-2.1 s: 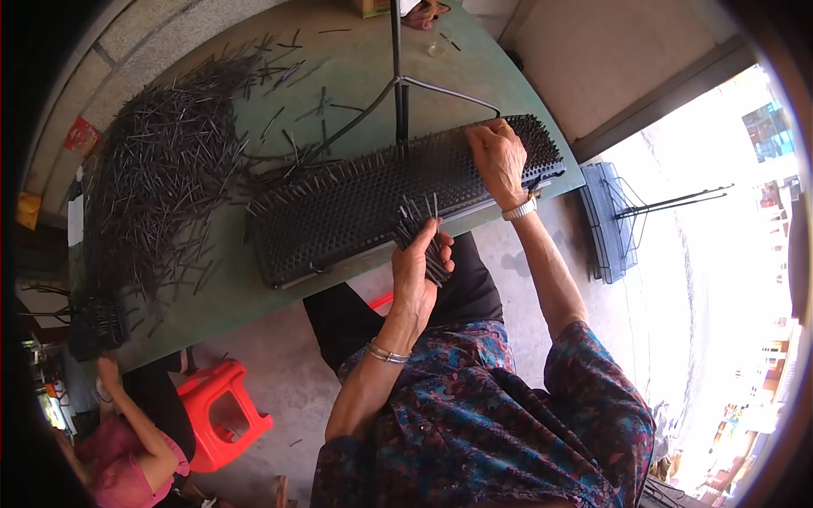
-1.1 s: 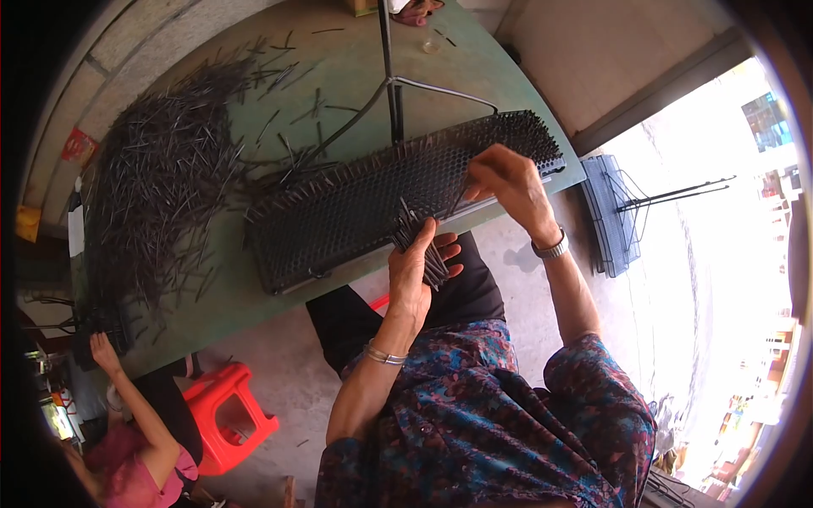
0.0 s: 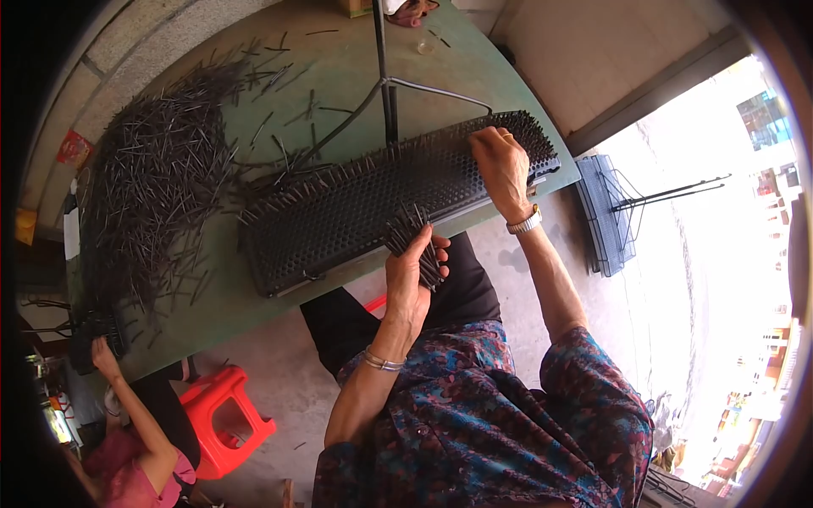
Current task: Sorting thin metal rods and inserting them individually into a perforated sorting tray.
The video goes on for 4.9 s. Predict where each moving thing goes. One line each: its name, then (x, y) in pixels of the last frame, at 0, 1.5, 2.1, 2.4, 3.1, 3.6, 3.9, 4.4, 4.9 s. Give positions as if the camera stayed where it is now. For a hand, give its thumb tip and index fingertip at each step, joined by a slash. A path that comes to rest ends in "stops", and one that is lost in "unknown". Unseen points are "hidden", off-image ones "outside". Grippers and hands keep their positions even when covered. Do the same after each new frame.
left hand: (426, 227)/(432, 228) (429, 228)/(435, 225) (419, 227)/(428, 227) (418, 229)/(429, 225) (418, 227)/(426, 228) (422, 224)/(431, 224) (425, 226)/(435, 226) (439, 234)/(448, 236) (422, 231)/(433, 230)
right hand: (476, 138)/(478, 135) (439, 205)/(439, 207) (476, 127)/(479, 123) (466, 130)/(472, 126) (454, 129)/(458, 125) (449, 135)/(455, 127) (426, 206)/(423, 204) (438, 198)/(434, 201) (465, 124)/(467, 122)

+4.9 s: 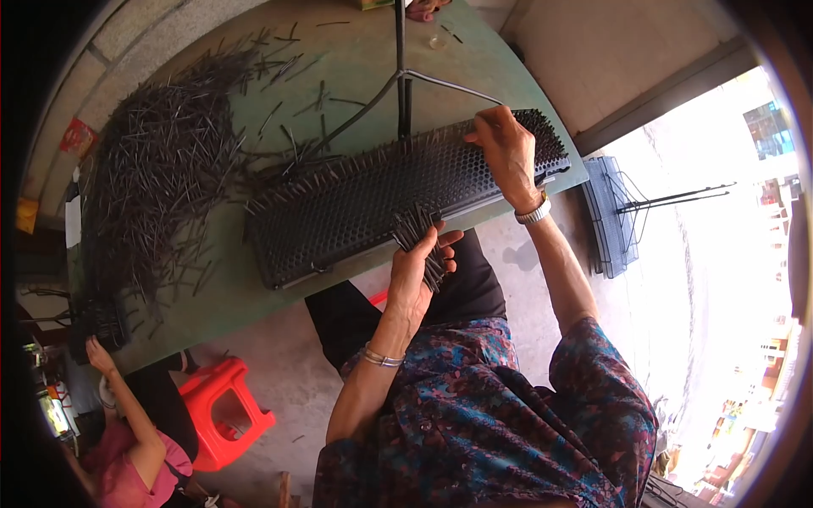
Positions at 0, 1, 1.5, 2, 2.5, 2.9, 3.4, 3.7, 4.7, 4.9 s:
right hand: (479, 121)/(480, 119) (455, 128)/(455, 120) (465, 138)/(467, 125) (441, 209)/(438, 209) (473, 124)/(476, 121) (457, 128)/(459, 125) (448, 138)/(450, 128) (427, 205)/(427, 204) (468, 121)/(471, 120) (468, 122)/(470, 122)

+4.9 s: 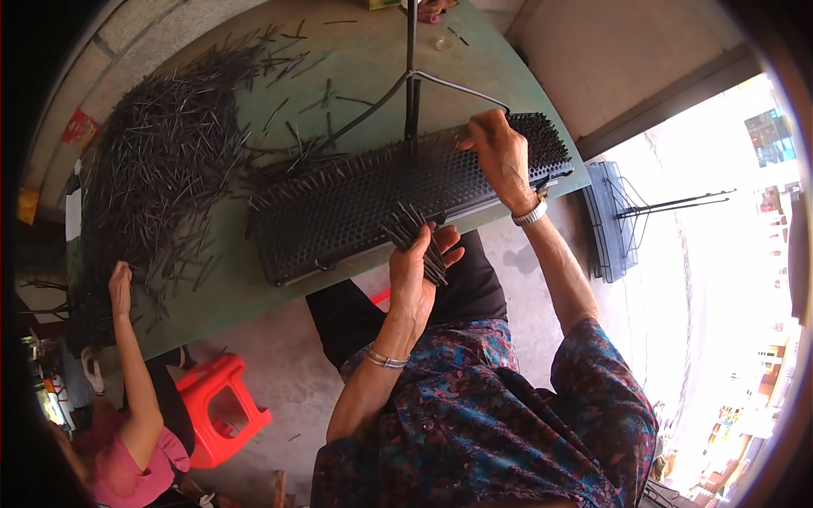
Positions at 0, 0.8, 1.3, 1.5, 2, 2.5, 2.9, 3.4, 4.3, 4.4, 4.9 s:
right hand: (476, 124)/(477, 124) (456, 139)/(457, 131) (438, 199)/(432, 203) (438, 200)/(433, 203) (471, 128)/(469, 126) (467, 127)/(465, 123) (449, 143)/(449, 136) (434, 188)/(432, 180) (464, 141)/(465, 141) (461, 130)/(464, 129) (449, 130)/(458, 132)

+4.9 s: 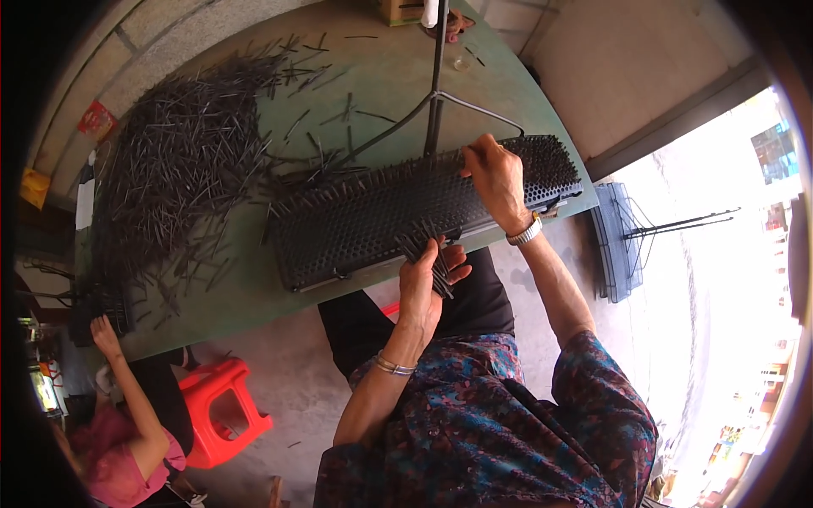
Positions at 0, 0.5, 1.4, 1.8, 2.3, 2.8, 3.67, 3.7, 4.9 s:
right hand: (465, 150)/(474, 152) (450, 156)/(454, 152) (443, 218)/(441, 219) (444, 217)/(442, 220) (446, 218)/(444, 222) (455, 215)/(453, 218) (474, 147)/(473, 145) (473, 147)/(473, 145) (456, 157)/(456, 150)

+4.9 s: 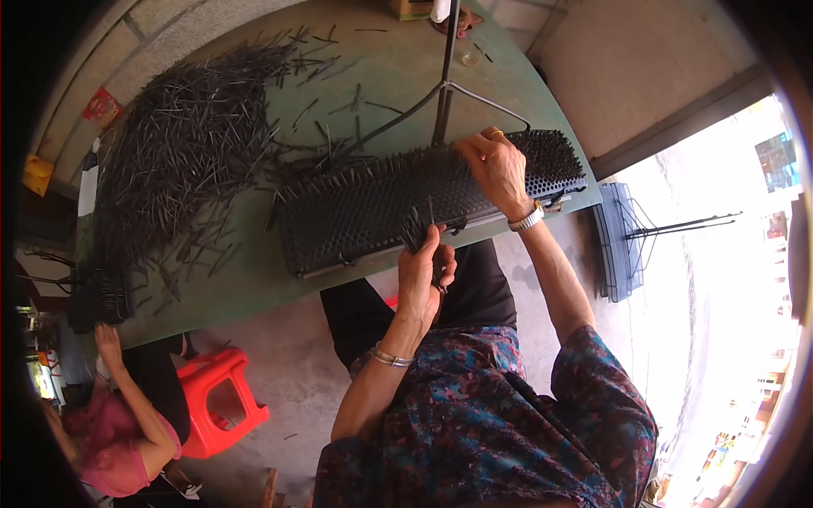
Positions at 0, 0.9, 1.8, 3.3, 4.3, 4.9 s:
right hand: (463, 148)/(463, 142) (463, 151)/(462, 140) (437, 208)/(439, 213) (469, 147)/(471, 145) (442, 200)/(438, 202) (469, 153)/(469, 154)

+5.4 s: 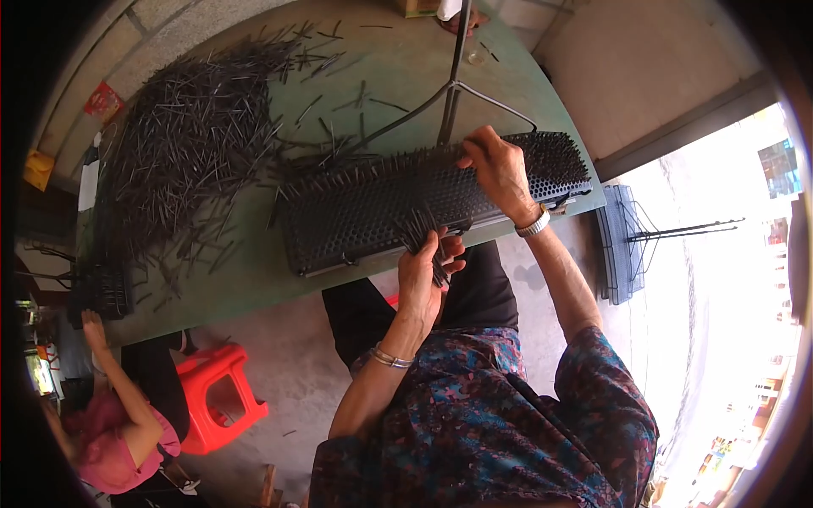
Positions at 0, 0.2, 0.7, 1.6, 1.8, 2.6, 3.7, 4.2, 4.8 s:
right hand: (469, 144)/(469, 141) (457, 148)/(458, 143) (447, 184)/(445, 181) (462, 141)/(464, 141) (461, 141)/(463, 141) (443, 165)/(449, 158) (443, 213)/(441, 214) (464, 140)/(469, 139) (457, 148)/(463, 146)

